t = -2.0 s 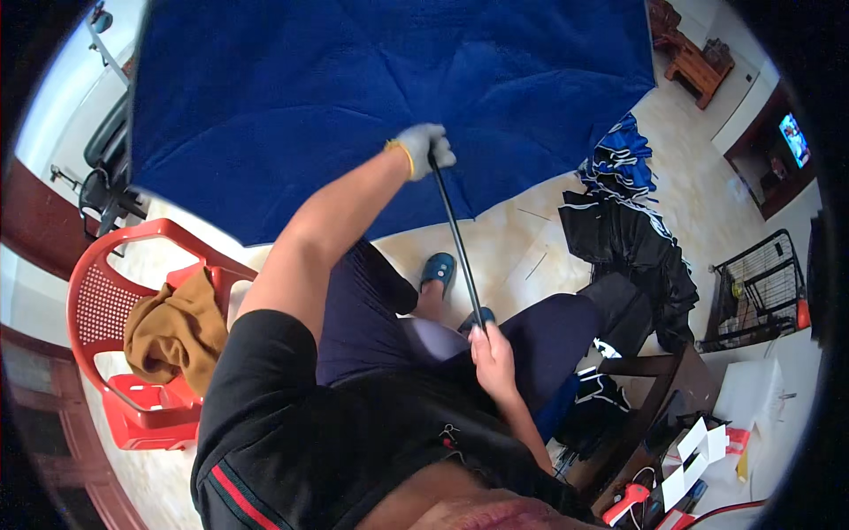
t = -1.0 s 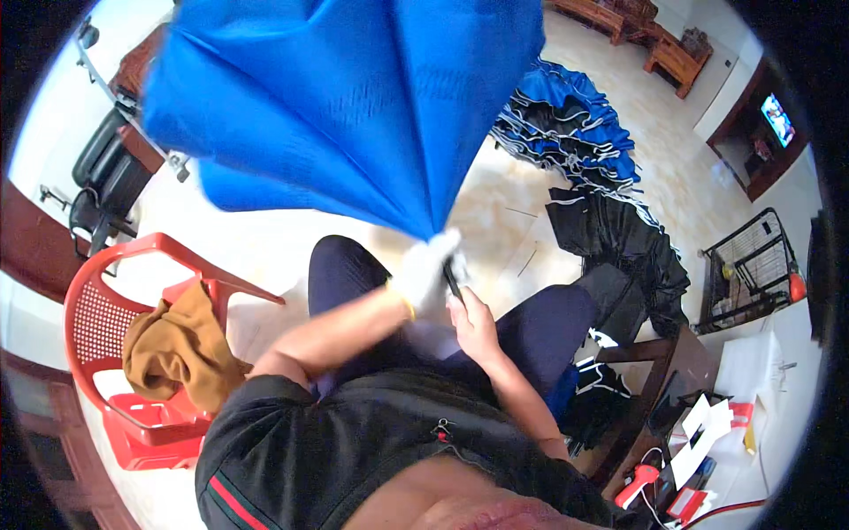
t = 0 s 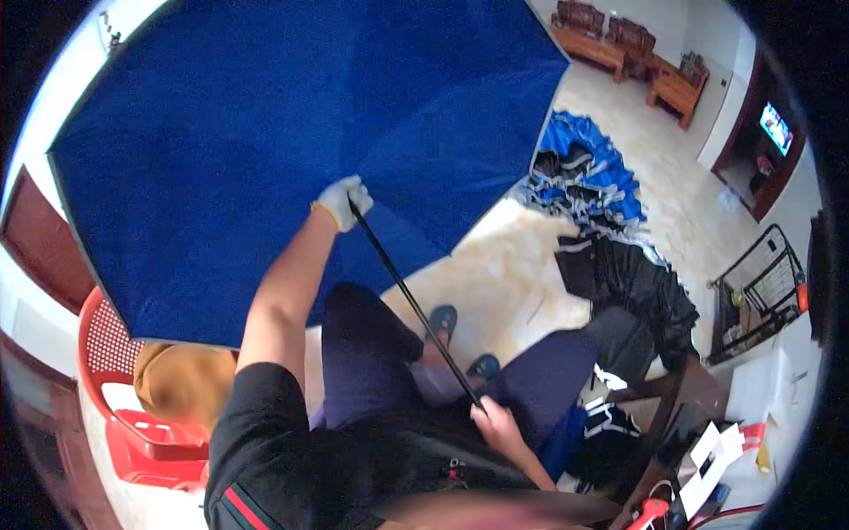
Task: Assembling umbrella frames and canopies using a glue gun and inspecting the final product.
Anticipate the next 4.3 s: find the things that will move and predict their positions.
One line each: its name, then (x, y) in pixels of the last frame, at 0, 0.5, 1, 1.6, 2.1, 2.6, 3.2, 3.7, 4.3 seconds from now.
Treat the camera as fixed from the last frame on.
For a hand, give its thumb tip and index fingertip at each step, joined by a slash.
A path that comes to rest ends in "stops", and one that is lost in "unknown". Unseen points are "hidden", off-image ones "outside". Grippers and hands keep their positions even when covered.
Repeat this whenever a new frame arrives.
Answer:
blue umbrella with black shaft: (318, 159) (372, 145) (402, 161) (461, 335) (450, 293) (466, 128) hidden hidden hidden
left hand: (357, 180)/(353, 190) (454, 289)/(457, 307) (415, 254)/(415, 244) (330, 221)/(365, 193) (368, 288)/(350, 249) (381, 308)/(362, 279) (427, 316)/(423, 291) (511, 431)/(516, 429) (500, 440)/(509, 435)
right hand: (472, 412)/(476, 409) (453, 358)/(457, 355) (431, 373)/(430, 366) (544, 348)/(532, 337) (475, 363)/(470, 350) (457, 158)/(466, 155) (578, 428)/(576, 427) (490, 485)/(489, 484) (551, 416)/(553, 412)

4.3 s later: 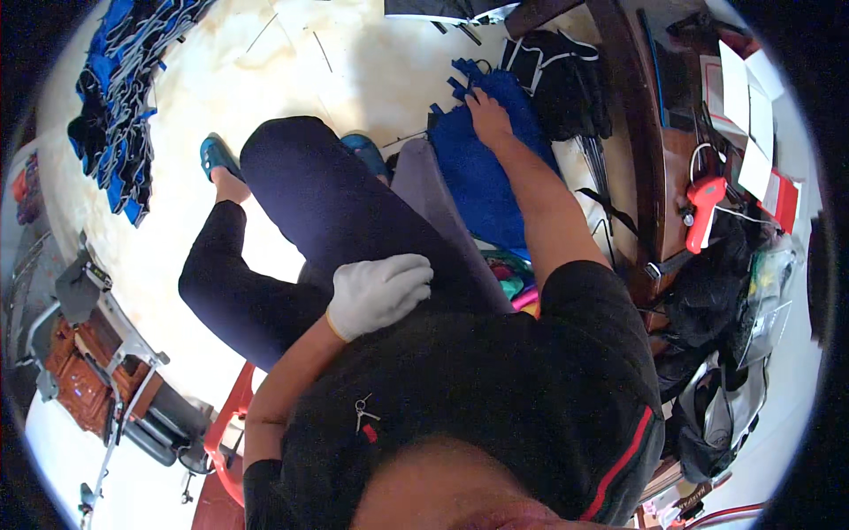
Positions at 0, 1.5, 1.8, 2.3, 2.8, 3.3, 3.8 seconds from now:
loose blue canopy fabric: (484, 166) (500, 139) (491, 146) (495, 151) (458, 218) (398, 323) (385, 337)
left hand: (422, 291)/(425, 275) (406, 296)/(419, 276) (408, 292)/(421, 275) (418, 293)/(421, 275) (455, 291)/(454, 267) (267, 360)/(261, 327) (209, 304)/(201, 286)
right hand: (474, 110)/(471, 103) (461, 116)/(463, 112) (473, 117)/(475, 121) (482, 167)/(483, 164) (465, 267)/(475, 255) (541, 282)/(555, 262) (506, 359)/(499, 355)

